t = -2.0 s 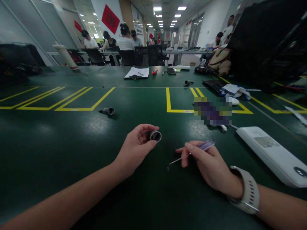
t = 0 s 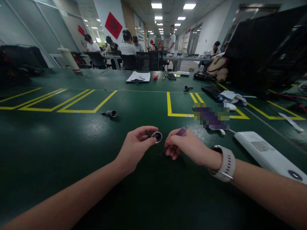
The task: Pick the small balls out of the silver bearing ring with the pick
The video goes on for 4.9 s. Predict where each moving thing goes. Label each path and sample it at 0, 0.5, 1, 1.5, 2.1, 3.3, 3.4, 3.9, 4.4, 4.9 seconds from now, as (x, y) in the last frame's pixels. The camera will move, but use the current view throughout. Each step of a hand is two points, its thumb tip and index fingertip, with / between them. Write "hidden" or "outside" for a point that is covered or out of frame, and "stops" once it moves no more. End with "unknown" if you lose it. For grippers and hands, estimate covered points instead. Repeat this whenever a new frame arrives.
silver bearing ring: (157, 137) (154, 134) (156, 138) (155, 140) (151, 121) (147, 122) stops
purple-handled pick: (175, 139) (182, 136) (180, 151) (176, 157) (176, 125) (167, 125) (168, 127) (166, 125) (166, 126) (169, 127)
left hand: (160, 139)/(159, 130) (156, 135)/(156, 126) (158, 138)/(160, 130) (157, 138)/(161, 133) (153, 127)/(153, 119) (156, 121)/(149, 124) stops
right hand: (167, 144)/(165, 149) (176, 134)/(170, 136) (170, 149)/(160, 146) (170, 155)/(158, 150) (166, 124)/(166, 125) (165, 122)/(160, 124) (163, 124)/(158, 126) (165, 123)/(161, 125) (164, 124)/(160, 126) (163, 125)/(159, 127)

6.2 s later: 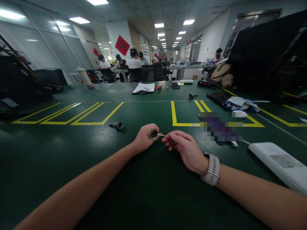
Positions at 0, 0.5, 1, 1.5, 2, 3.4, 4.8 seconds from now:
purple-handled pick: (172, 137) (172, 139) (173, 138) (173, 137) (172, 138) (169, 143) (170, 138)
right hand: (170, 134)/(167, 138) (169, 136)/(165, 139) (169, 135)/(165, 139) (173, 133)/(169, 139) (173, 134)/(170, 139) (164, 142)/(157, 144) (169, 135)/(165, 138)

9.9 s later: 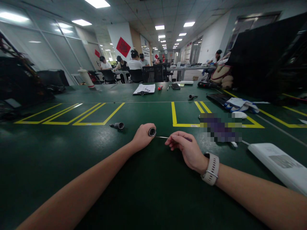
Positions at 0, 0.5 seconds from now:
silver bearing ring: (152, 132) (142, 125)
purple-handled pick: (175, 139) (162, 143)
left hand: (154, 133)/(154, 135) (147, 124)/(144, 127)
right hand: (171, 135)/(169, 141) (158, 148)/(154, 142)

